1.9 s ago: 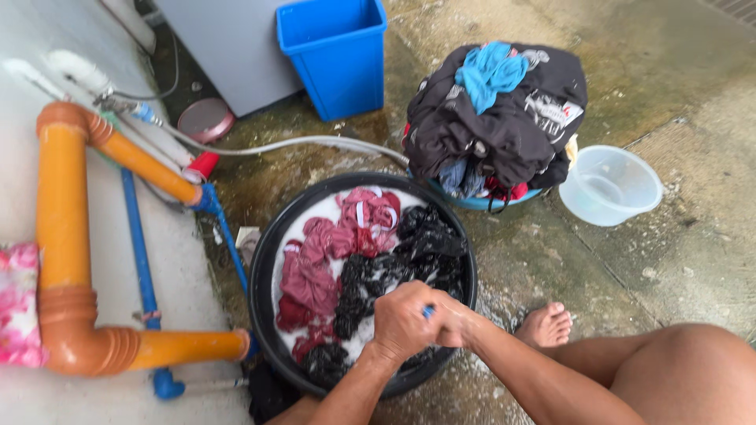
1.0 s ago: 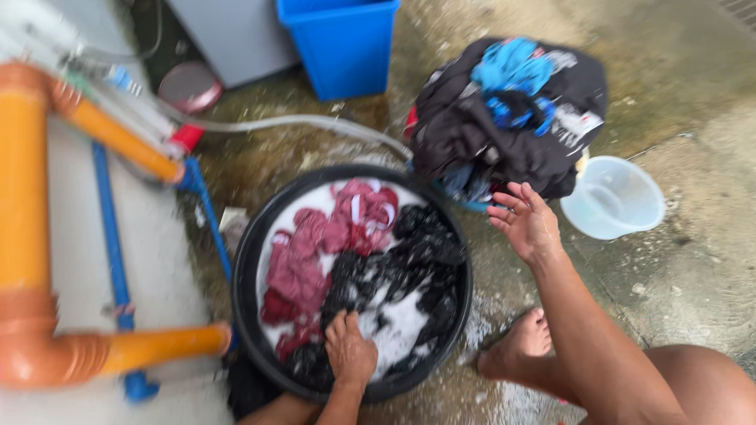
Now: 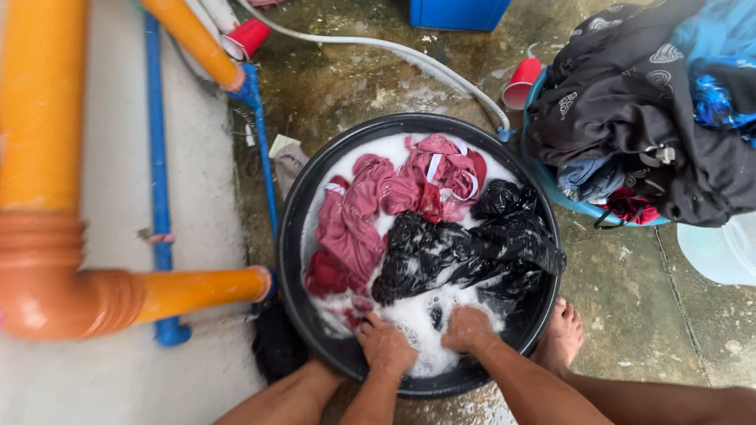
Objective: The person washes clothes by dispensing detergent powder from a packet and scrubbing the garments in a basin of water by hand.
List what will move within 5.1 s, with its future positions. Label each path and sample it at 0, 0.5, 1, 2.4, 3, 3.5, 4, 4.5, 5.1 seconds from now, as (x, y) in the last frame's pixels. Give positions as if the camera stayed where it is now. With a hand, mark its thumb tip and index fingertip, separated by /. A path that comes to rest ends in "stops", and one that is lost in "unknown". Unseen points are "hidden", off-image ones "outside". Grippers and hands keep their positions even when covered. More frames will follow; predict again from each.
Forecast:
black shorts: (439, 321) (444, 346) (467, 308) (442, 343) (454, 324) (505, 348) (518, 352) (504, 347) (455, 322)
left hand: (408, 346)/(380, 318) (411, 320)/(372, 289) (405, 343)/(376, 312) (398, 316)/(392, 318) (415, 312)/(402, 311) (468, 377)/(438, 314) (438, 360)/(397, 303) (423, 363)/(402, 339) (432, 321)/(433, 288)
right hand: (446, 336)/(456, 331) (444, 337)/(445, 314) (486, 304)/(482, 266) (448, 323)/(450, 326) (491, 288)/(478, 275) (567, 296)/(566, 270) (630, 289)/(640, 263) (577, 285)/(576, 277) (468, 308)/(466, 278)

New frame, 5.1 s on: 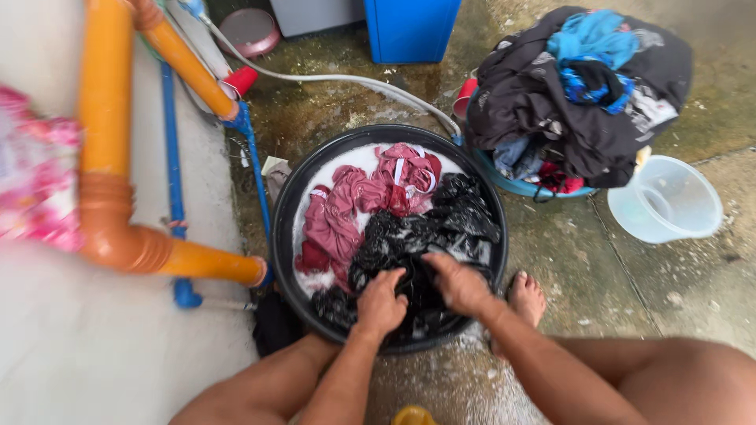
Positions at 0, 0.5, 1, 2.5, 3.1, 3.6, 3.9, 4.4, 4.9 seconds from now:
black shorts: (423, 295) (426, 325) (412, 308) (428, 309) (428, 307) (426, 293) (428, 291) (426, 316) (427, 288)
left hand: (404, 298)/(403, 269) (401, 312)/(396, 294) (386, 291)/(387, 280) (401, 279)/(396, 284) (389, 274)/(389, 280) (395, 259)/(401, 270) (405, 272)/(390, 270) (394, 287)/(405, 295) (400, 259)/(401, 267)
right hand: (434, 284)/(430, 259) (411, 314)/(411, 285) (414, 302)/(416, 282) (413, 279)/(418, 283) (405, 274)/(409, 281) (409, 270)/(409, 264) (411, 274)/(419, 261) (409, 281)/(409, 292) (421, 261)/(417, 268)

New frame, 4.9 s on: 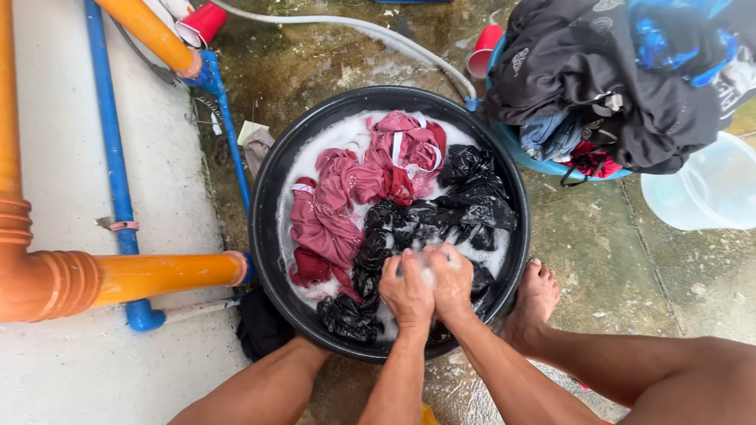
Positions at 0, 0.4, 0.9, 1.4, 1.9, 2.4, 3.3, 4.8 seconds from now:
black shorts: (439, 283) (441, 286) (440, 294) (443, 295) (435, 292) (434, 284) (350, 280) (339, 293)
left hand: (409, 252)/(410, 258) (409, 262)/(399, 258) (402, 264)/(402, 268) (408, 251)/(415, 256) (407, 274)/(400, 266) (400, 249)/(397, 259) (374, 281)/(361, 263) (250, 269)/(274, 270)
right hand: (433, 252)/(428, 259) (417, 257)/(426, 249) (420, 258)/(415, 262) (431, 256)/(422, 257) (426, 275)/(419, 262) (427, 250)/(422, 253) (392, 417)/(392, 283) (380, 322)/(392, 256)

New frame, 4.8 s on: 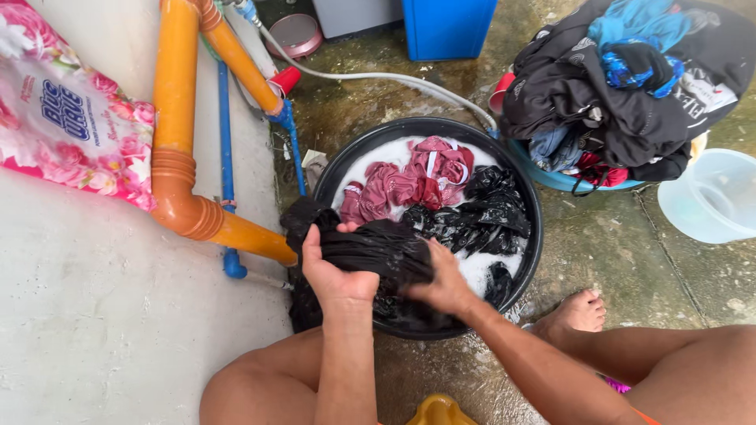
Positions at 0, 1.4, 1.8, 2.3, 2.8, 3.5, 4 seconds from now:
black shorts: (372, 257) (452, 313) (439, 288) (449, 293) (453, 314) (441, 249) (437, 244)
left hand: (311, 229)/(327, 230) (418, 278)/(417, 287) (390, 266)/(393, 267) (434, 297)/(419, 273) (434, 312)/(426, 303) (439, 232)/(432, 213) (402, 255)/(429, 258)
right hand: (404, 291)/(414, 236) (451, 304)/(450, 269) (477, 282)/(488, 244) (451, 291)/(433, 251) (451, 295)/(445, 258) (438, 259)/(448, 230) (464, 208)/(463, 216)

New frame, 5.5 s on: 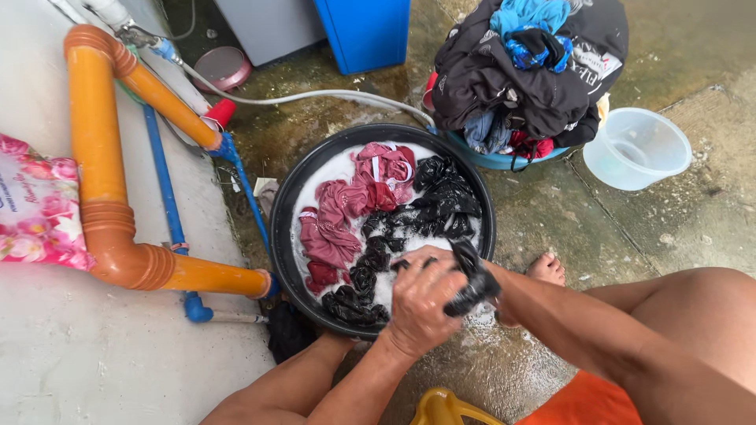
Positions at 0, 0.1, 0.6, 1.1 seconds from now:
black shorts: (463, 281) (466, 292) (464, 321) (465, 269)
left hand: (467, 298)/(460, 276) (470, 312)/(470, 291) (487, 356)/(512, 325) (464, 289)/(462, 249)
right hand: (431, 266)/(402, 262) (426, 278)/(396, 275) (407, 305)/(413, 308) (429, 237)/(415, 250)

